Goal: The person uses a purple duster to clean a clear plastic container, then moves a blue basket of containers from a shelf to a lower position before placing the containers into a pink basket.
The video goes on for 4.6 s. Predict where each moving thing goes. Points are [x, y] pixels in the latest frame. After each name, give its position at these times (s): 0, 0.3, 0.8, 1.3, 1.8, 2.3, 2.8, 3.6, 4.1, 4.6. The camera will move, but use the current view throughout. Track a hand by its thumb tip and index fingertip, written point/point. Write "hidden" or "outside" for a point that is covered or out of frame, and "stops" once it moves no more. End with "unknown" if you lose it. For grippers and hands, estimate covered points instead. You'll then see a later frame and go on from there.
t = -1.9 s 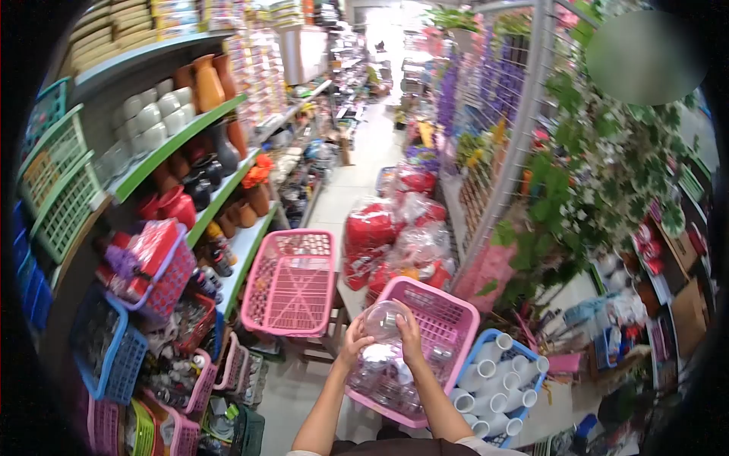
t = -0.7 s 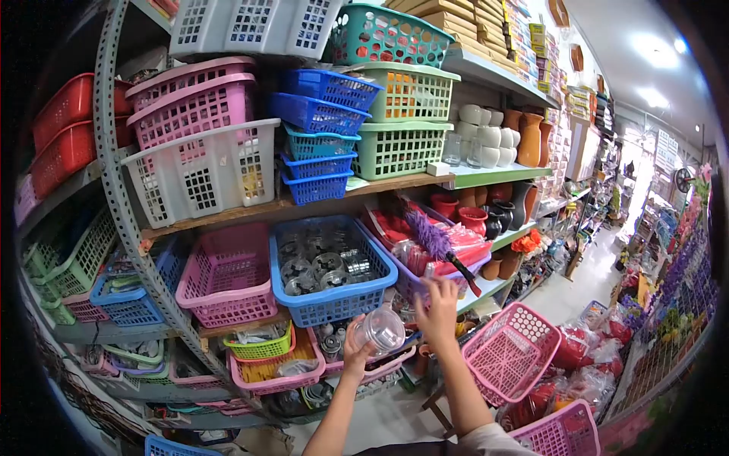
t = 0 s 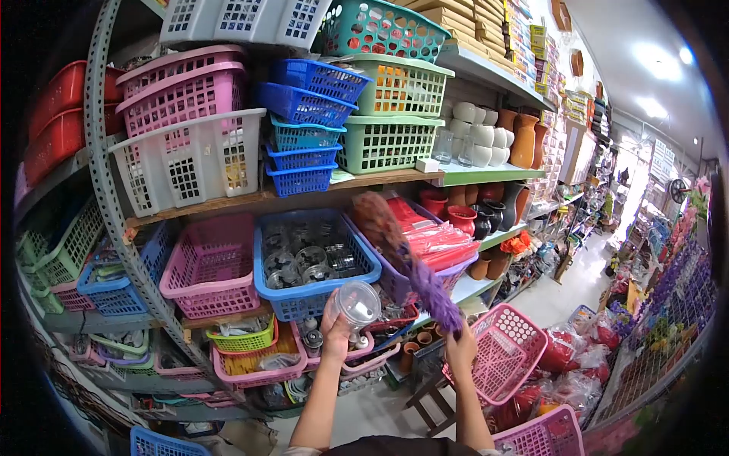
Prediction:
clear plastic container: [354, 306] [370, 318] [372, 327] [373, 336] [369, 335] [364, 334] [369, 325] [372, 326] [376, 325] [380, 324]
purple and brown feather duster: [415, 269] [412, 317] [415, 353] [431, 347] [407, 358] [419, 346] [424, 340] [427, 345] [410, 356] [430, 341]
left hand: [340, 314]/[339, 291] [354, 325]/[349, 300] [361, 332]/[359, 315] [368, 346]/[355, 318] [340, 330]/[369, 320] [340, 333]/[371, 322] [343, 323]/[376, 312] [347, 326]/[372, 311] [347, 322]/[369, 309] [355, 328]/[384, 312]
right hand: [449, 333]/[455, 319] [463, 374]/[465, 365] [471, 394]/[475, 389] [478, 397]/[481, 391] [459, 403]/[464, 398] [454, 405]/[459, 399] [454, 402]/[459, 396] [454, 405]/[458, 402] [452, 408]/[453, 406] [453, 403]/[452, 405]

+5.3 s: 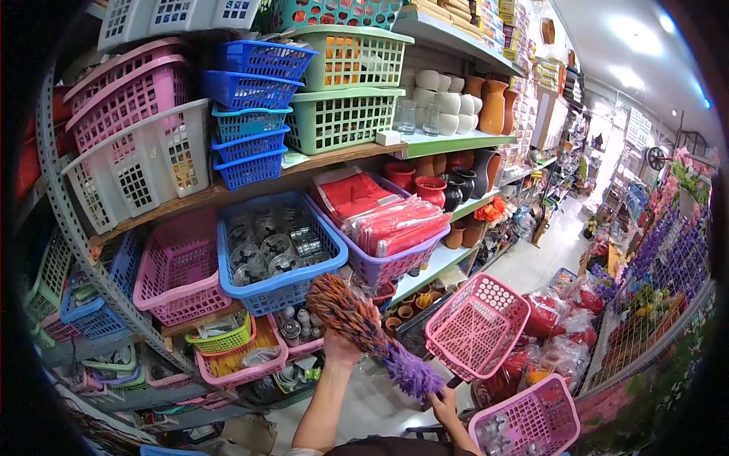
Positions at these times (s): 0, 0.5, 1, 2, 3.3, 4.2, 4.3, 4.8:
clear plastic container: [347, 324] [345, 331] [366, 338] [358, 313] [338, 312] [340, 312] [340, 309] [293, 261]
purple and brown feather duster: [382, 343] [402, 331] [409, 323] [391, 338] [382, 210] stops
left hand: [335, 308]/[354, 300] [329, 318]/[350, 311] [349, 319]/[357, 312] [322, 313]/[358, 302] [326, 315]/[332, 309] [282, 291]/[270, 283] [284, 294]/[273, 288] [286, 315]/[281, 307]
right hand: [428, 392]/[430, 391] [447, 387]/[452, 381] [477, 364]/[480, 354] [449, 382]/[452, 372] [341, 291]/[343, 266] [331, 315]/[344, 292] [333, 312]/[346, 290] [283, 261]/[300, 234]

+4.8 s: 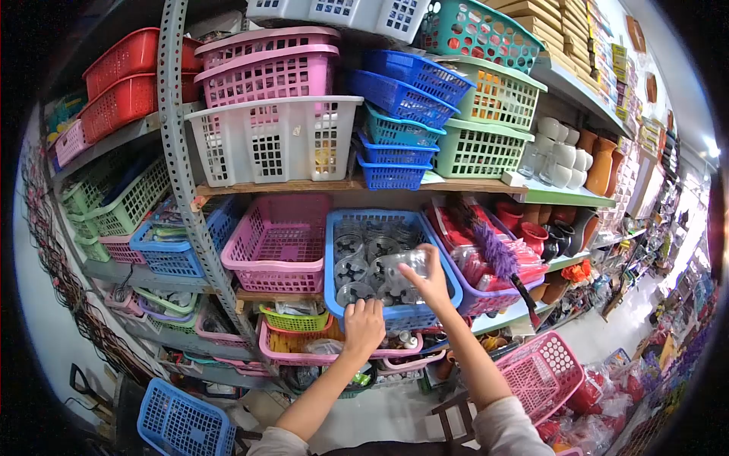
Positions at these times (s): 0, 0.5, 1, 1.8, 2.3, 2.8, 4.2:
clear plastic container: [402, 270] [348, 233] [349, 224] stops
large blue basket of clear containers: [387, 268] [386, 266] [386, 266] [385, 251] stops
left hand: [380, 317]/[379, 309] [378, 318]/[377, 310] [374, 311]/[372, 302] [394, 305]/[386, 273] [505, 389]/[511, 379] outside outside
right hand: [400, 268]/[420, 248] [341, 243]/[359, 224] [352, 255]/[364, 228] [399, 307]/[415, 279] [503, 390]/[514, 380] outside outside

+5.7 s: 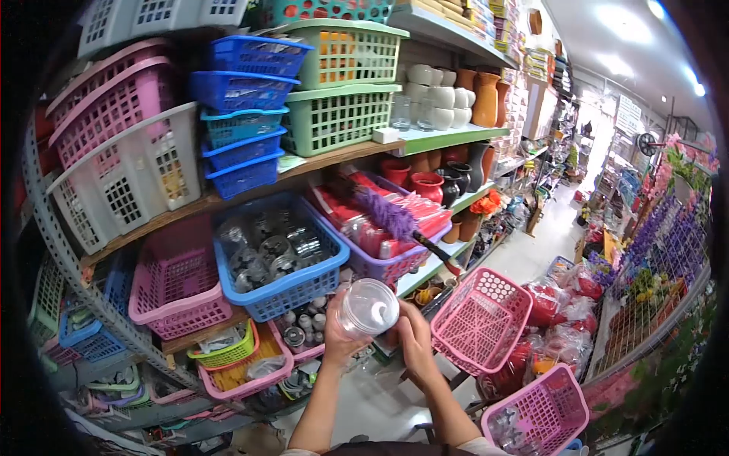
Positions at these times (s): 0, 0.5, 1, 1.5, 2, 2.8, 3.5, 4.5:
clear plastic container: [366, 309] [319, 321] [297, 314] [285, 315] [271, 315] [273, 322] [262, 323] [249, 330]
purple and brown feather duster: [384, 212] [391, 214] [341, 334] [366, 301] [359, 310] [367, 287] [343, 304] [327, 326]
left hand: [376, 342]/[345, 291] [331, 354]/[298, 303] [301, 346]/[277, 309] [294, 341]/[264, 301] [287, 337]/[255, 297] [291, 343]/[259, 305] [246, 335]/[259, 310] [228, 334]/[253, 306]
right hand: [395, 317]/[393, 300] [428, 257]/[424, 234] [427, 365]/[424, 351] [440, 351]/[438, 342] [438, 354]/[435, 350] [435, 345]/[434, 339] [413, 356]/[415, 354] [406, 368]/[403, 361]

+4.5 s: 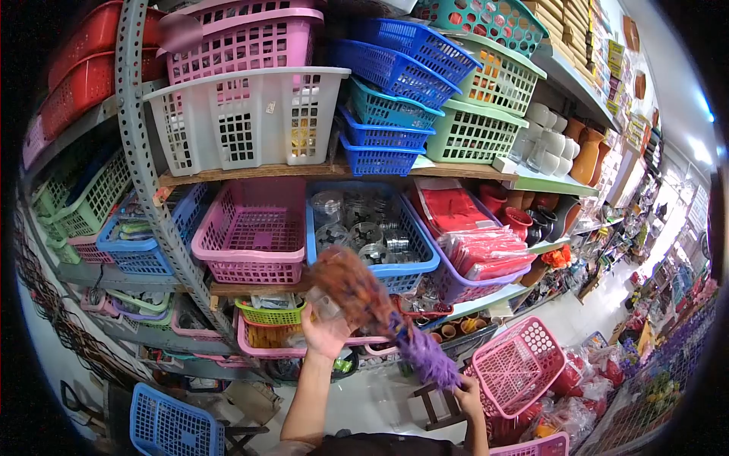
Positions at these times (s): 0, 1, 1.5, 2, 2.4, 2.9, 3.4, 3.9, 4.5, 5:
clear plastic container: [326, 306] [333, 305] [338, 298] [353, 292] [357, 299] [368, 301] [371, 297] [372, 298] [399, 261] [402, 272]
purple and brown feather duster: [392, 324] [396, 320] [398, 313] [378, 337] [417, 308] [498, 225] [487, 228] stops
left hand: [304, 302]/[337, 284] [301, 303]/[333, 287] [303, 301]/[351, 289] [317, 294]/[359, 285] [324, 296]/[357, 290] [335, 296]/[373, 288] [339, 295]/[373, 284] [343, 313]/[344, 283] [352, 283]/[345, 272] [355, 296]/[348, 285]
right hand: [447, 386]/[446, 378] [434, 388]/[434, 393] [426, 387]/[426, 390] [429, 391]/[428, 388] [472, 376]/[473, 366] [525, 278]/[527, 258] [413, 301]/[441, 266] [358, 325]/[393, 277] [386, 279]/[421, 243] [393, 290]/[425, 256]

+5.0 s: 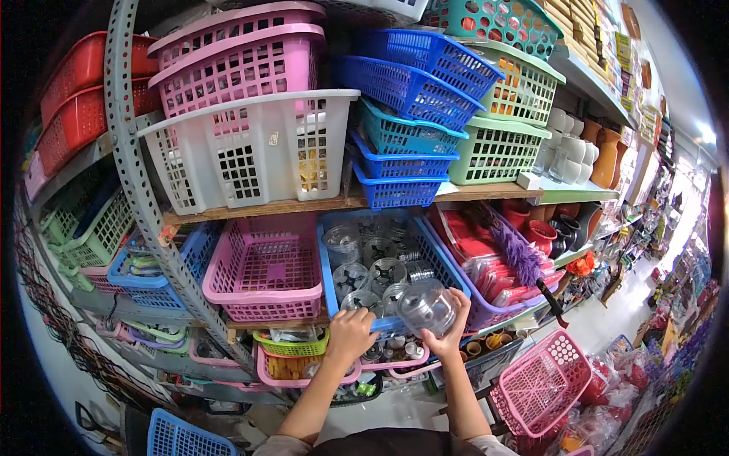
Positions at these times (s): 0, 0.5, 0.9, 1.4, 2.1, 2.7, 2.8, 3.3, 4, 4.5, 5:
clear plastic container: [427, 308] [424, 306] [423, 317] [433, 335] [434, 343] [401, 264] [397, 259] [383, 241] hidden hidden [375, 245]
large blue basket of clear containers: [390, 271] [390, 283] [395, 287] [397, 295] [403, 309] stops
left hand: [378, 331]/[371, 322] [382, 347]/[374, 338] [321, 233]/[312, 228] [332, 252]/[318, 251] [333, 264]/[322, 242] stops
right hand: [419, 327]/[452, 289] [404, 324]/[449, 295] [402, 339]/[449, 306] [410, 361]/[460, 327] [419, 367]/[464, 331] [400, 279]/[407, 241] [394, 274]/[404, 236] [374, 245]/[381, 223] [346, 258]/[356, 223] [338, 254]/[349, 225] [367, 259]/[378, 224]

